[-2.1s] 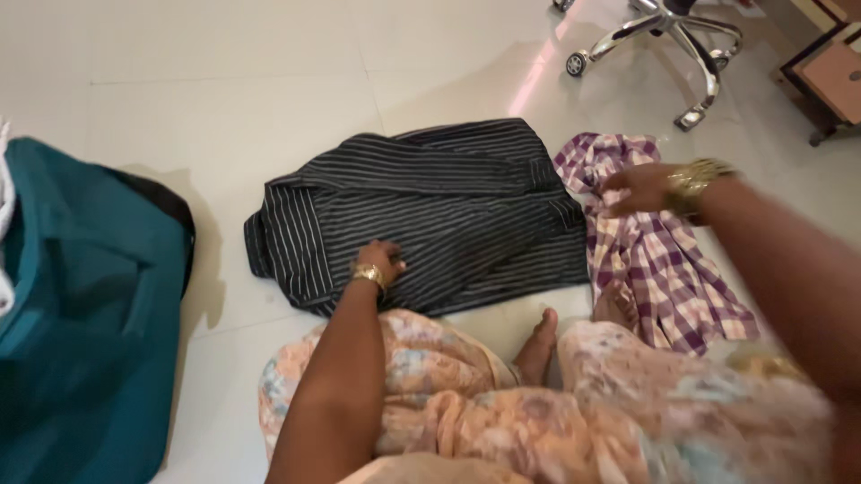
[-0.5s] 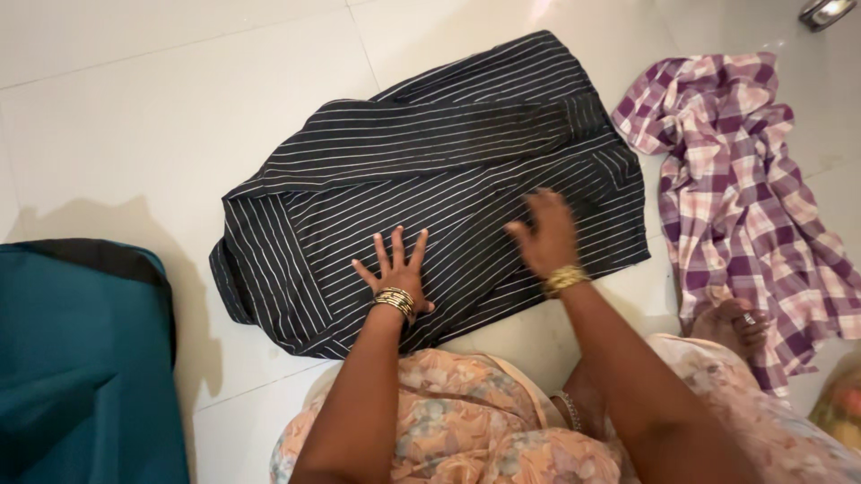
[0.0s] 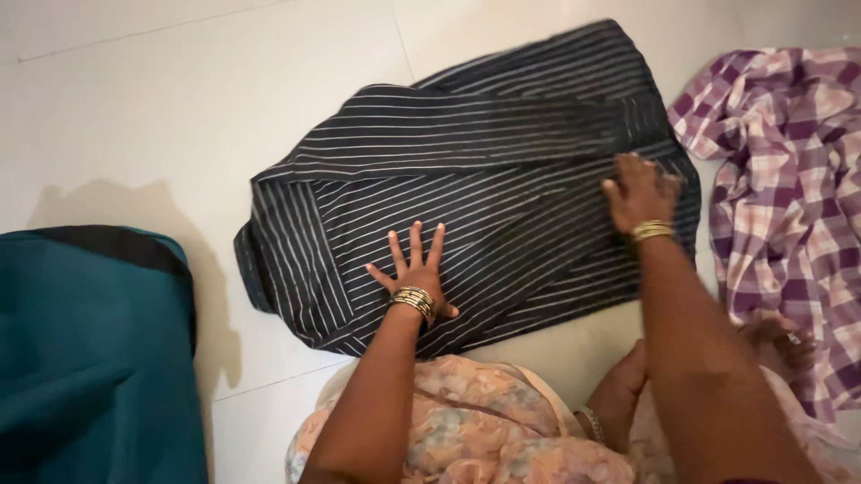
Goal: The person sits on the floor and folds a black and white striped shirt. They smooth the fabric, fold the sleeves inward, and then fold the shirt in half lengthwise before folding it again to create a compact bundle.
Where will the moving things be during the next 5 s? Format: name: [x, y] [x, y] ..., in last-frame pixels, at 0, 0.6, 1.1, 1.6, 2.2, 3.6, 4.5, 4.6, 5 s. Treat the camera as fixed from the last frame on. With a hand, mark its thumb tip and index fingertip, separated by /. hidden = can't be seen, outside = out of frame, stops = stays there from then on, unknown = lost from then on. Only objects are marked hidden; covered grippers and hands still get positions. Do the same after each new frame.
left hand: [461, 317]/[440, 224] [450, 298]/[429, 217] [467, 306]/[450, 226] [467, 300]/[450, 230] [473, 273]/[442, 222] [458, 248]/[419, 184] [464, 244]/[416, 185] [462, 247]/[417, 188] [448, 218]/[415, 190]
right hand: [600, 181]/[618, 153] [507, 223]/[538, 181] [527, 247]/[540, 209] [579, 230]/[607, 201] [473, 298]/[475, 250] [454, 101]/[448, 76] [608, 62]/[635, 29] [600, 62]/[627, 30] [441, 182]/[446, 135]

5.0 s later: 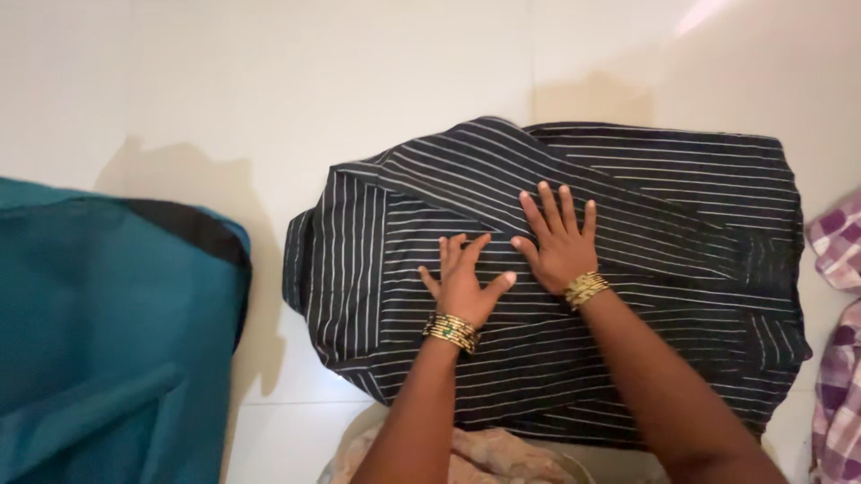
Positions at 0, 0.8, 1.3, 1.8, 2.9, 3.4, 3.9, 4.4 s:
black and white striped shirt: [549, 278] [549, 278] [547, 277] [542, 262] [520, 263] stops
left hand: [516, 279]/[487, 238] [452, 249]/[449, 242] [435, 245]/[445, 244] [421, 244]/[438, 239] [406, 245]/[384, 250] [378, 293]/[376, 245] [506, 299]/[450, 233] [529, 336]/[493, 253]
right hand: [515, 236]/[534, 188] [441, 253]/[457, 219] [455, 178]/[459, 168] [450, 168]/[453, 157] [373, 219]/[377, 175] [395, 294]/[384, 250] [553, 279]/[572, 247] [530, 255]/[557, 230]

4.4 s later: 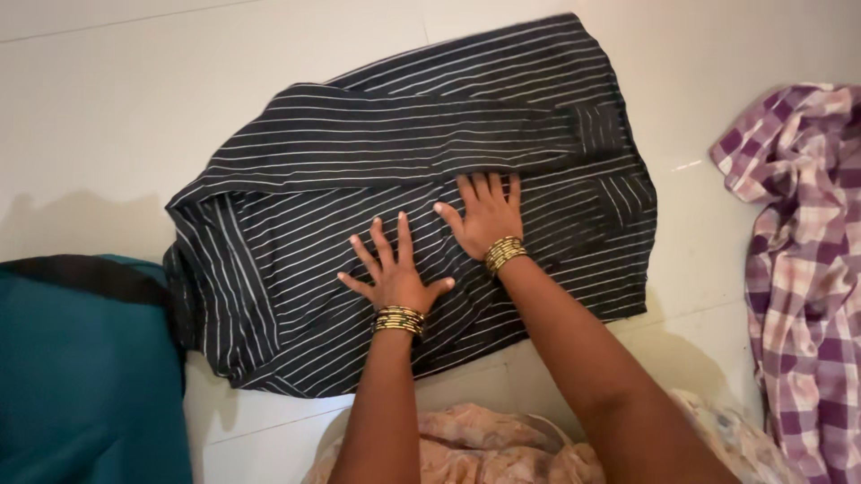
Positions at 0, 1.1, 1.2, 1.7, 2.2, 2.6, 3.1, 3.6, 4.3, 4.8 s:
black and white striped shirt: [430, 215] [430, 215] [430, 215] [430, 215] [434, 209] [442, 210] [446, 219] [454, 221] stops
left hand: [454, 286]/[400, 214] [463, 305]/[416, 220] [464, 304]/[417, 219] [490, 337]/[474, 240] [497, 325]/[471, 241] [496, 326]/[471, 241] [496, 330]/[465, 240] [491, 335]/[462, 241] [485, 349]/[459, 342] [457, 356]/[452, 342]
right hand: [437, 207]/[462, 174] [543, 225]/[553, 180] [638, 213]/[675, 179] [625, 250]/[676, 209] [666, 277]/[679, 277] [675, 280]/[687, 268] [671, 281]/[688, 272] [684, 274]/[703, 266] [691, 287]/[702, 267] [693, 290]/[697, 271]

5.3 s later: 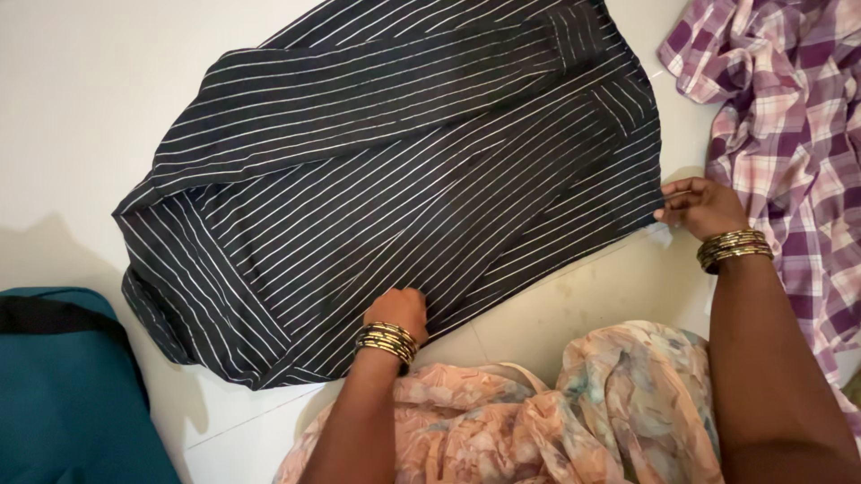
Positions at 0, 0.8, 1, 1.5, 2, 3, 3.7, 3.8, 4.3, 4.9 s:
left hand: [418, 321]/[416, 314] [420, 333]/[420, 326] [435, 309]/[419, 303] [432, 289]/[421, 219] [431, 289]/[420, 218] [431, 290]/[414, 216] [432, 290]/[411, 215] [431, 291]/[411, 216] [430, 293]/[409, 218] [419, 288]/[400, 217]
right hand: [658, 218]/[665, 197] [664, 207]/[668, 197] [670, 209]/[674, 197] [554, 193]/[550, 167] [456, 215]/[461, 174] [527, 159]/[547, 121] [529, 155]/[550, 116] [521, 151]/[551, 106] [450, 189]/[452, 141] [419, 223]/[423, 164]

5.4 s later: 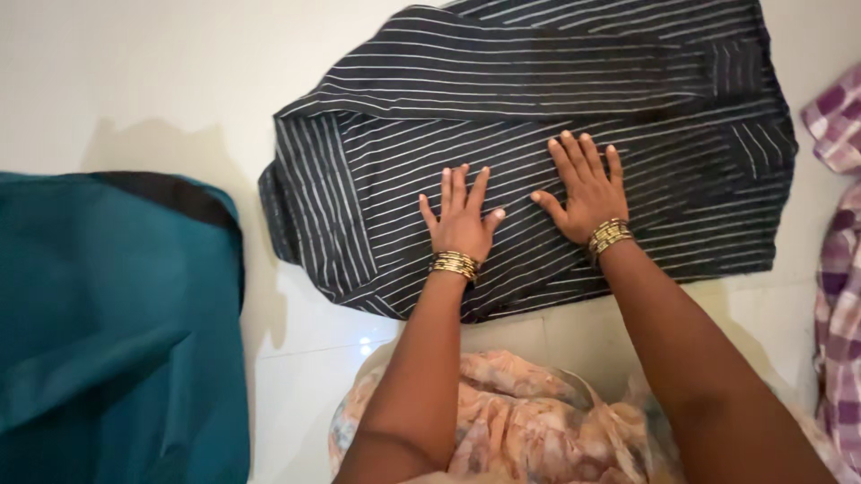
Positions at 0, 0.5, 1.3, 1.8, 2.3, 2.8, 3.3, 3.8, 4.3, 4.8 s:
black and white striped shirt: [531, 151] [531, 151] [531, 151] [531, 151] [531, 151] [514, 148] [511, 151] [506, 152] [499, 153] [499, 157]
left hand: [504, 211]/[485, 167] [456, 194]/[406, 162] [466, 277]/[447, 212] [454, 261]/[434, 219] [456, 255]/[451, 236] [458, 265]/[456, 229] [461, 272]/[455, 230] [468, 272]/[452, 229] [455, 268]/[458, 225] [476, 283]/[485, 237]
right hand: [533, 193]/[553, 140] [532, 190]/[553, 138] [518, 172]/[543, 125] [530, 223]/[541, 181] [485, 313]/[479, 279] [475, 327]/[470, 281] [472, 343]/[464, 317] [476, 352]/[480, 337] [489, 379]/[467, 347] [489, 308]/[474, 283]

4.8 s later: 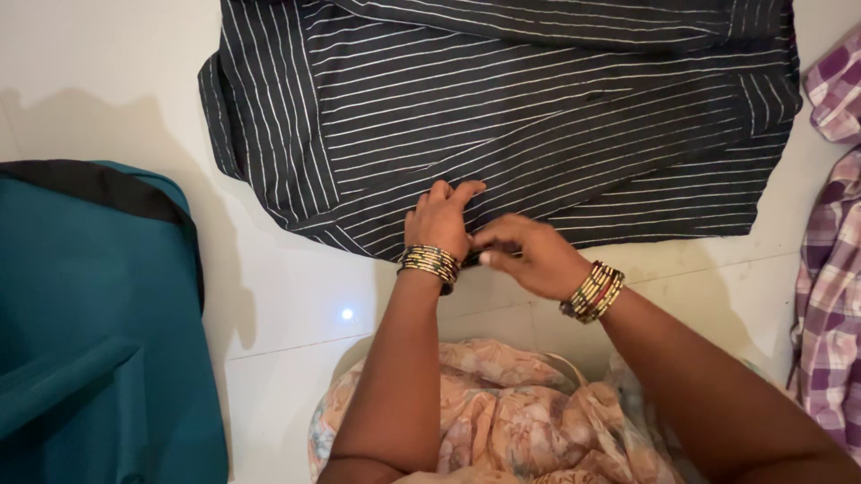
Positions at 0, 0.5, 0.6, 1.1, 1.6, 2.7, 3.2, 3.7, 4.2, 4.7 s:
black and white striped shirt: [509, 91] [507, 88] [507, 88] [507, 88] [507, 88] [514, 85] [524, 84] [556, 92] [560, 87] [529, 95]
left hand: [466, 237]/[480, 187] [462, 235]/[479, 182] [462, 236]/[479, 183] [465, 236]/[474, 166] [455, 229]/[475, 168] [474, 287]/[478, 225] [457, 245]/[471, 232] [454, 179]/[450, 165] [451, 162]/[433, 152] [479, 136]/[467, 126]
right hand: [482, 264]/[467, 236] [597, 182]/[600, 147] [645, 169]/[660, 131] [485, 232]/[477, 182] [547, 172]/[574, 119] [747, 205]/[802, 190] [746, 218]/[764, 221] [840, 125]/[855, 105] [826, 104]/[850, 90] [794, 88]/[808, 97]

